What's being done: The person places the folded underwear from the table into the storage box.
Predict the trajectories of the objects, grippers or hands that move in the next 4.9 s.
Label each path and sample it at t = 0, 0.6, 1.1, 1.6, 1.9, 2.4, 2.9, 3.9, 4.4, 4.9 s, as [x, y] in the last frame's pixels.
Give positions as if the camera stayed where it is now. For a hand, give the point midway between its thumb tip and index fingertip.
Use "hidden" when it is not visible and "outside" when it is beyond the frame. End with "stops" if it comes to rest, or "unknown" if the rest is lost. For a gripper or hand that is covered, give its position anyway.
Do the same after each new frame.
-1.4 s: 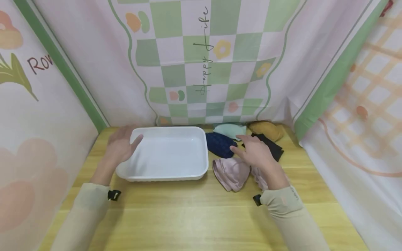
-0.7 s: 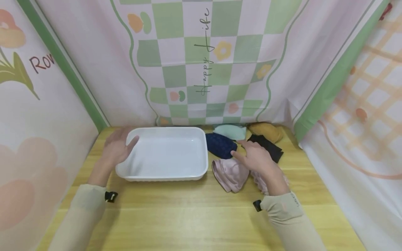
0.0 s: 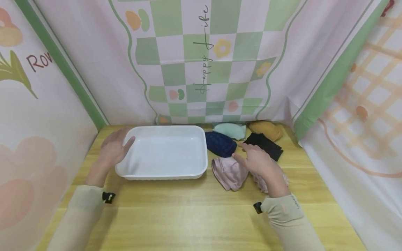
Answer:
left hand: [139, 131] [136, 133] [134, 134] [133, 136] [133, 136] [133, 137] [134, 138] [136, 139] stops
right hand: [244, 149] [245, 152] [244, 153] [245, 155] [245, 155] [244, 157] [244, 158] [245, 159] stops

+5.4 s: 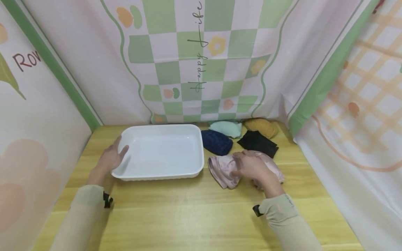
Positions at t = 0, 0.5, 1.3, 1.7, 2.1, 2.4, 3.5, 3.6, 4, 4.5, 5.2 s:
folded pink satin bra: [225, 171] [225, 171] [225, 172] [224, 171] [223, 167] [221, 163] [223, 153] [223, 152] [221, 146] [217, 140] [202, 139]
right hand: [240, 164] [241, 166] [240, 168] [239, 170] [240, 170] [238, 168] [238, 159] [238, 158] [237, 152] [233, 146] [218, 143]

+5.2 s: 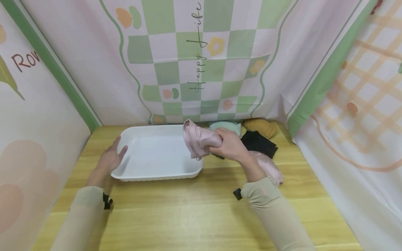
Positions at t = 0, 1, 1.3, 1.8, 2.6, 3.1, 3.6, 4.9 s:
folded pink satin bra: [201, 139] [176, 150] [173, 153] [171, 158] [175, 160] stops
right hand: [217, 143] [195, 154] [192, 157] [189, 161] [189, 163] [193, 157] [200, 153] [222, 149]

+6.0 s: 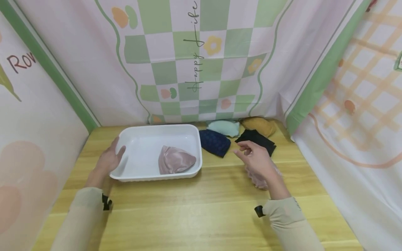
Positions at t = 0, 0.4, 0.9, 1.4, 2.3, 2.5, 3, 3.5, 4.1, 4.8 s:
right hand: [244, 147] [249, 148] [258, 150] [263, 152] [269, 154] [270, 155] [272, 158] [272, 162] [272, 167] [270, 169]

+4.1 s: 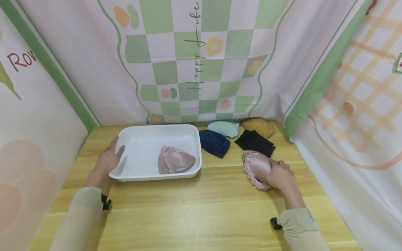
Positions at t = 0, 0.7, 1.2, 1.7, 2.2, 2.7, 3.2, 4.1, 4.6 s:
pink satin bra with ruffled edge: [259, 169] [256, 169] [258, 167] [257, 163] [253, 159] [248, 155] [243, 151] [232, 147] [225, 145]
right hand: [271, 168] [269, 170] [270, 170] [270, 168] [266, 163] [261, 158] [255, 155] [245, 151] [239, 149]

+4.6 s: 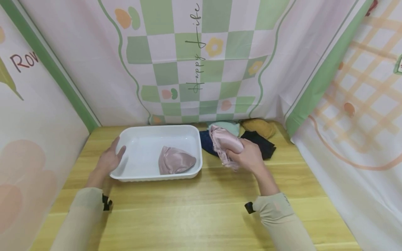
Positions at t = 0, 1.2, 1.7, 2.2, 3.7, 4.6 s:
pink satin bra with ruffled edge: [225, 145] [218, 146] [213, 145] [206, 143] [180, 145] [174, 159]
right hand: [239, 149] [232, 150] [226, 149] [220, 147] [196, 149] [190, 159]

